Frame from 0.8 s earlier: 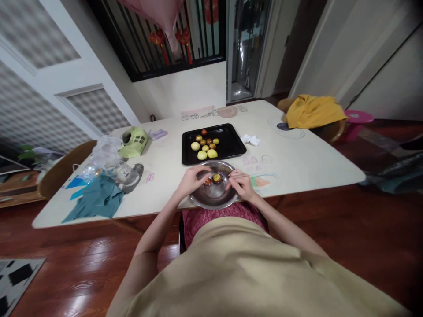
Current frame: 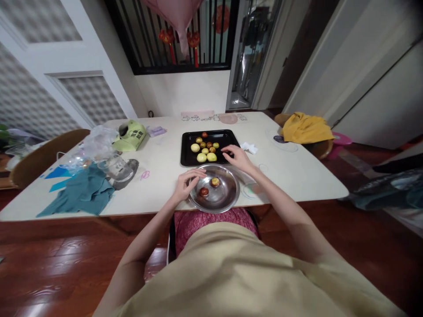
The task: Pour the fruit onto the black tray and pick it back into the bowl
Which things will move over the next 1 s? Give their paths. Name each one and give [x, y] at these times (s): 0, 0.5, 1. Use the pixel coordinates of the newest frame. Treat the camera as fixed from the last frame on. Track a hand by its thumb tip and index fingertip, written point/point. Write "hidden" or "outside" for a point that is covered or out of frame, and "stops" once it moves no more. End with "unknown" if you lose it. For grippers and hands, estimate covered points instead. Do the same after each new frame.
small yellow-green jujube: [216, 145] [215, 145] [223, 167]
left hand: [201, 177]/[205, 180] [204, 190]/[211, 190] [204, 189]/[211, 191]
right hand: [223, 154]/[220, 153] [217, 149]/[213, 145] [224, 171]/[217, 165]

